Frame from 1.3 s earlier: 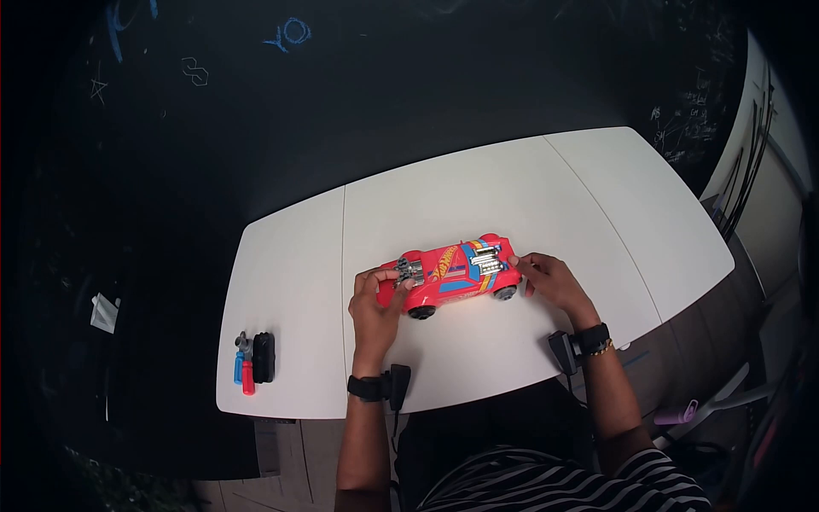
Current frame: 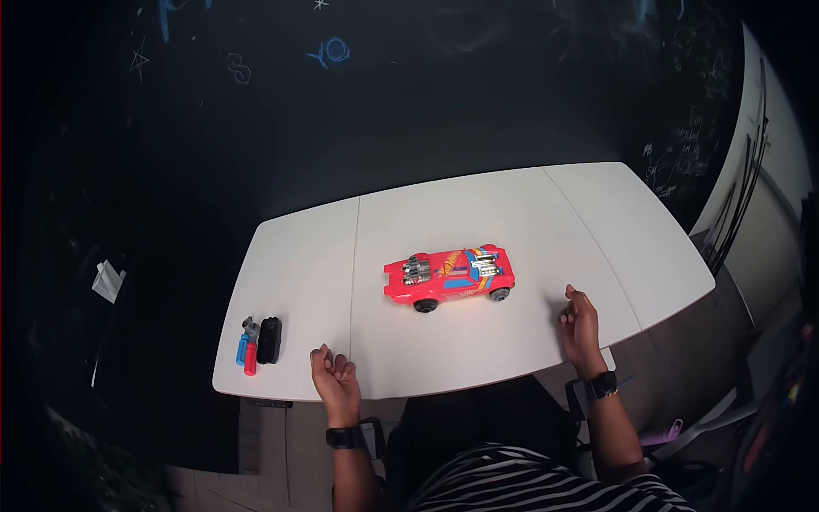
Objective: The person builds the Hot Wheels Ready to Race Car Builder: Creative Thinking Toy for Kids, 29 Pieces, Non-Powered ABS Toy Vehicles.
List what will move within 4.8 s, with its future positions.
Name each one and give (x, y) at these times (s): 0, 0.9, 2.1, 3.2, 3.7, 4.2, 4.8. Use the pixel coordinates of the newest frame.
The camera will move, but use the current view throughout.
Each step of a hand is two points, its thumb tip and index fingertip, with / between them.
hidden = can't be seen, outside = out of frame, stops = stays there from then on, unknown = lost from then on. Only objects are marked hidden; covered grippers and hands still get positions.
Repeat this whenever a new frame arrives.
right hand: (569, 285)/(567, 293) (574, 290)/(576, 302) (568, 294)/(569, 303) (559, 298)/(560, 306) (555, 300)/(558, 307) stops

